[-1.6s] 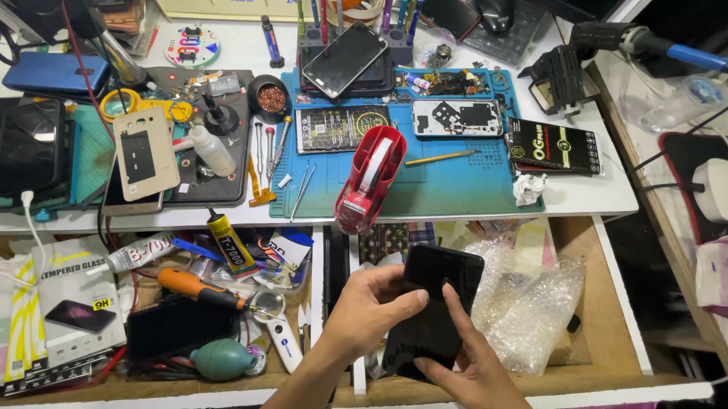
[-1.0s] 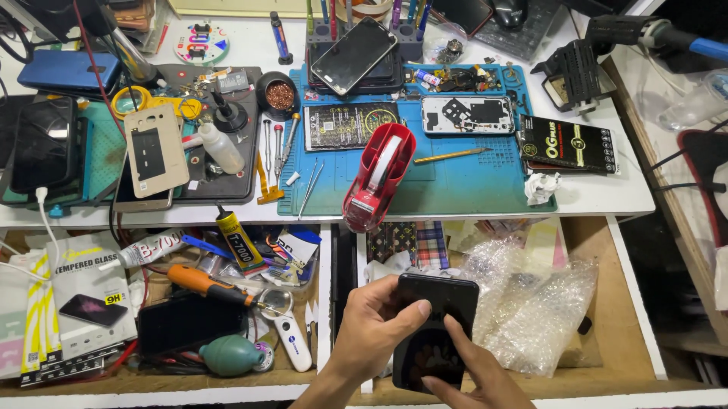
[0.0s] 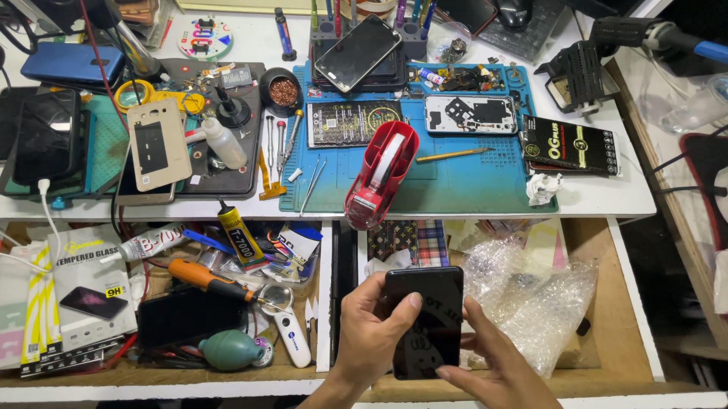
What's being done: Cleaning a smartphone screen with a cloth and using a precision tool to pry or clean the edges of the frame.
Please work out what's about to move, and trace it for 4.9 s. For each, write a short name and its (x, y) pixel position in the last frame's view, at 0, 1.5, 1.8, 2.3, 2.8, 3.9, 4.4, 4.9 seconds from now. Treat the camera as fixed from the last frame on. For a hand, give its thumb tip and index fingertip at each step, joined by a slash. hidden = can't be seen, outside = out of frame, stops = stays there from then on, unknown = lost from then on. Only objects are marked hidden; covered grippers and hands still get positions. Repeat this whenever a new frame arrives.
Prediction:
black smartphone: (425, 323) (433, 307) (410, 289) (406, 252) (387, 235) (124, 167) (94, 144) (93, 145)
left hand: (417, 296)/(417, 292) (402, 303)/(408, 290) (273, 298)/(279, 247) outside outside outside outside outside
right hand: (445, 377)/(467, 298) (434, 350)/(449, 276) (407, 325)/(437, 248) (410, 250)/(431, 174) (406, 220)/(416, 159) (123, 175)/(157, 108) (87, 148)/(99, 94) (91, 149)/(103, 92)

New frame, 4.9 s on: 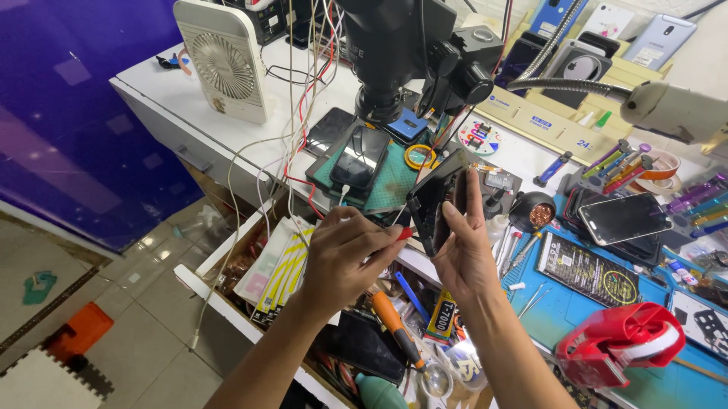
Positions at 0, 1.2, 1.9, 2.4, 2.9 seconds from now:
black smartphone: (441, 201) (455, 202) (422, 254) (430, 258) (433, 258)
red charging cable: (312, 195) (322, 218) (334, 229) (346, 234) (348, 231)
left hand: (400, 239)/(402, 232) (385, 242)/(385, 257) (363, 300)/(361, 309) (373, 301)/(365, 316) (373, 300)/(367, 311)
right hand: (448, 207)/(469, 171) (440, 221)/(518, 180) (407, 274)/(459, 225) (414, 276)/(467, 225) (419, 275)/(468, 226)

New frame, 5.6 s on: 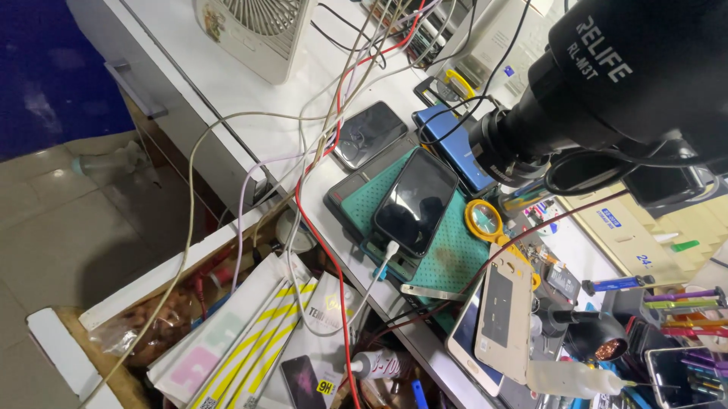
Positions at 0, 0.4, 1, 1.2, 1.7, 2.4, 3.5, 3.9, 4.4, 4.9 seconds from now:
red charging cable: hidden (380, 281) outside outside outside outside outside outside outside outside

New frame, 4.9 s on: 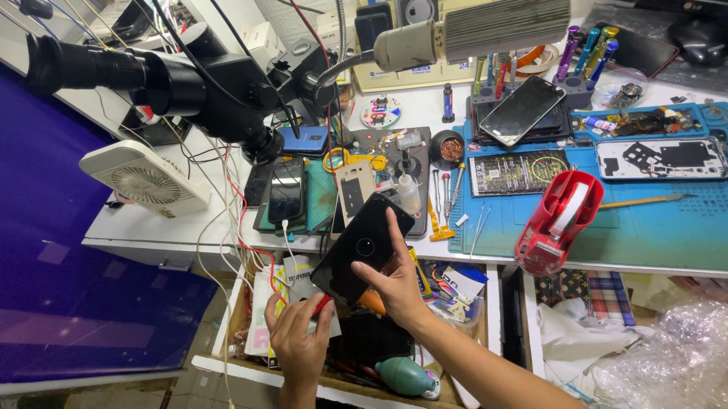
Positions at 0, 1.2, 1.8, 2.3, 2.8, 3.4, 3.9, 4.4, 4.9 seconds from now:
black smartphone: (363, 249) (362, 249) (363, 250) (363, 250) (361, 251) (621, 311) (625, 315) (620, 306) (621, 307)
red charging cable: (271, 259) (272, 259) (272, 259) (273, 261) (272, 260) (276, 261) (282, 268) stops
small white cap: (461, 219) (461, 219) (461, 219) (461, 219) (461, 219) (461, 219) (461, 219) (460, 218) (408, 234)
left hand: (332, 302)/(322, 297) (332, 301)/(323, 298) (331, 302)/(323, 298) (333, 303)/(321, 298) (322, 303)/(319, 307) (370, 313)/(363, 313) (494, 249)/(492, 264) (467, 224)/(457, 220) (416, 234)/(412, 228)
right hand: (355, 265)/(388, 209) (355, 265)/(388, 209) (355, 266)/(389, 210) (354, 266)/(388, 211) (355, 266)/(387, 213) (614, 336)/(656, 267) (623, 335)/(638, 272) (622, 326)/(635, 261) (621, 325)/(631, 264)

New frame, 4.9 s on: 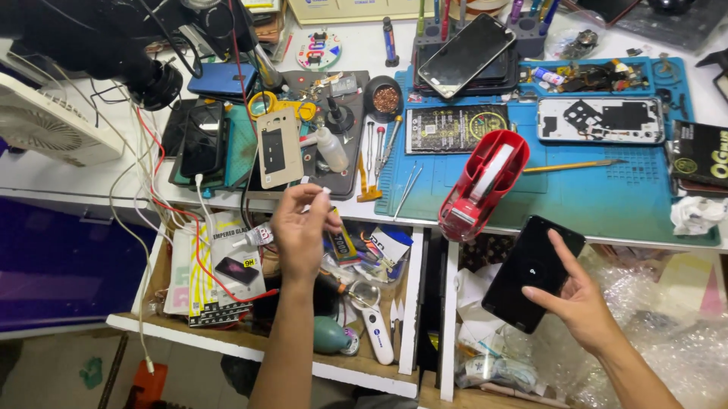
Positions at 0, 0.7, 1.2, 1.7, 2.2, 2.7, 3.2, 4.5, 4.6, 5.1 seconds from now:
black smartphone: (533, 274) (532, 270) (533, 271) (532, 271) (532, 270) (532, 270) (533, 271) (549, 306) (549, 304) (543, 289)
small white cap: (325, 193) (304, 188) (315, 189) (319, 193) (317, 195) (321, 193) (328, 220) hidden hidden hidden
yellow T-7000 glue tube: (340, 239) (340, 239) (340, 239) (340, 239) (340, 239) (340, 239) (344, 242) (350, 242) (348, 241) (358, 238)
left hand: (329, 195)/(325, 188) (307, 191)/(300, 183) (318, 194)/(310, 185) (321, 197)/(314, 190) (320, 198)/(313, 192) (324, 196)/(321, 186) (332, 219)/(325, 209) (343, 207)/(338, 198) (339, 207)/(336, 197) (335, 206)/(327, 199)
right hand: (529, 292)/(551, 231) (528, 291)/(551, 231) (527, 290)/(551, 231) (528, 290)/(550, 229) (528, 289)/(551, 230) (528, 290)/(551, 229) (526, 287)/(551, 227) (527, 325)/(529, 305) (524, 328)/(552, 301) (530, 314)/(563, 259)

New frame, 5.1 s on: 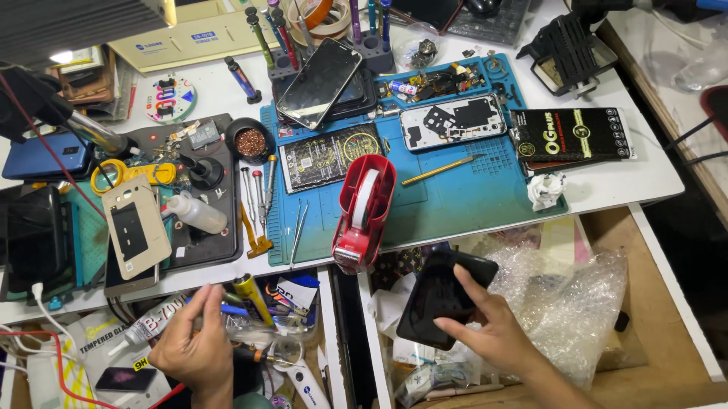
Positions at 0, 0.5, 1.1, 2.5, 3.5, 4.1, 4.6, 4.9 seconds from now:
black smartphone: (446, 299) (489, 261) (539, 240) (608, 243) (606, 246) (572, 245) (529, 261) (539, 261)
red tape dispenser: (363, 212) (363, 212) (363, 212) (482, 193) (488, 201) stops
white cleaning cloth: (390, 307) (390, 307) (390, 307) (390, 307) (405, 243) (370, 223) stops
translucent squeeze bottle: (199, 214) (199, 214) (199, 214) (199, 214) (199, 214) (194, 214) (334, 237) (350, 225)
left hand: (209, 286)/(196, 281) (464, 343)/(428, 346) (397, 390)/(423, 373) (496, 251)/(464, 225) (354, 226)/(356, 228) (215, 216)/(168, 203) (334, 272)/(330, 235) (349, 256)/(342, 227)
right hand: (442, 326)/(455, 266) (480, 284)/(520, 220) (523, 258)/(591, 213) (596, 252)/(696, 222) (584, 264)/(679, 224) (551, 262)/(637, 219) (517, 289)/(584, 224) (522, 288)/(592, 224)

